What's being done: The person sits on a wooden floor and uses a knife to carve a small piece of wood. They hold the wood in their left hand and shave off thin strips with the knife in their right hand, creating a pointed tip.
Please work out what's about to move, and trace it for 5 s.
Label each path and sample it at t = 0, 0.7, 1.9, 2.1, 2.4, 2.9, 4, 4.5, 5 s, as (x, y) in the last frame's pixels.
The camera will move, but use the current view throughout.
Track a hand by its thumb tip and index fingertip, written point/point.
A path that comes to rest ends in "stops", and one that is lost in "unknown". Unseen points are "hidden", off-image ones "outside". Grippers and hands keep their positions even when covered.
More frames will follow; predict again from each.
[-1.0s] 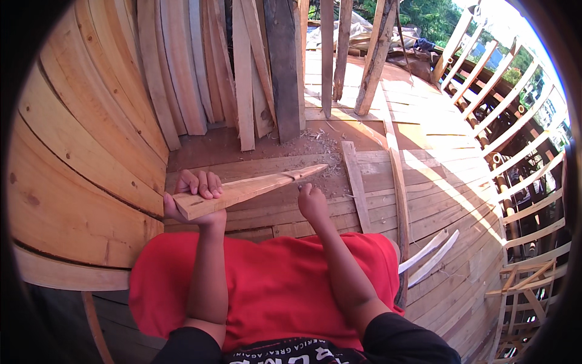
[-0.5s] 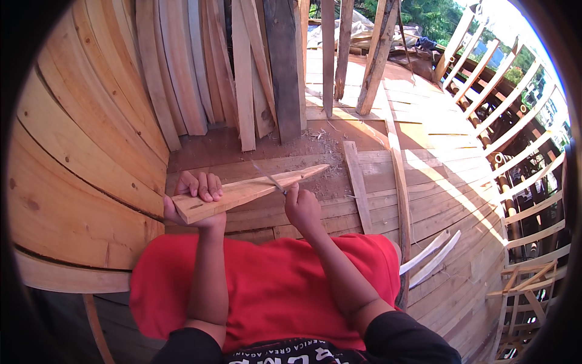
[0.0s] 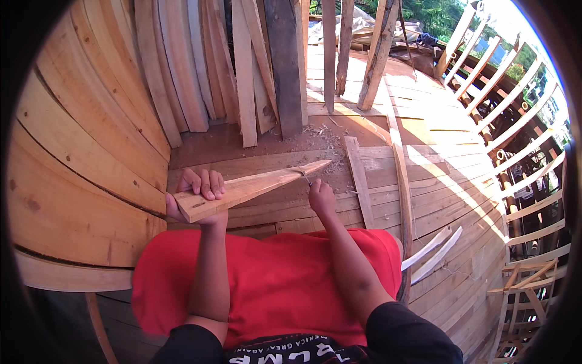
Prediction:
tapered wooden stake: (246, 188) (237, 193) (231, 187) (229, 186) (238, 185) (230, 188) (222, 209) (243, 151) (258, 121)
thin-bladed carving knife: (306, 178) (276, 184) (291, 181) (293, 173) (305, 174) (283, 166) (283, 185) (288, 176) (288, 167)
left hand: (157, 195)/(189, 194) (157, 200)/(191, 196) (156, 192)/(187, 190) (155, 193)/(184, 191) (161, 191)/(191, 189) (156, 196)/(186, 193) (121, 226)/(163, 218) (198, 111)/(158, 83) (215, 53)/(181, 49)
right hand: (307, 181)/(308, 192) (298, 180)/(300, 195) (294, 184)/(298, 193) (294, 179)/(300, 189) (305, 178)/(309, 190) (290, 177)/(293, 188) (285, 187)/(291, 202) (292, 180)/(288, 194) (298, 172)/(288, 186)

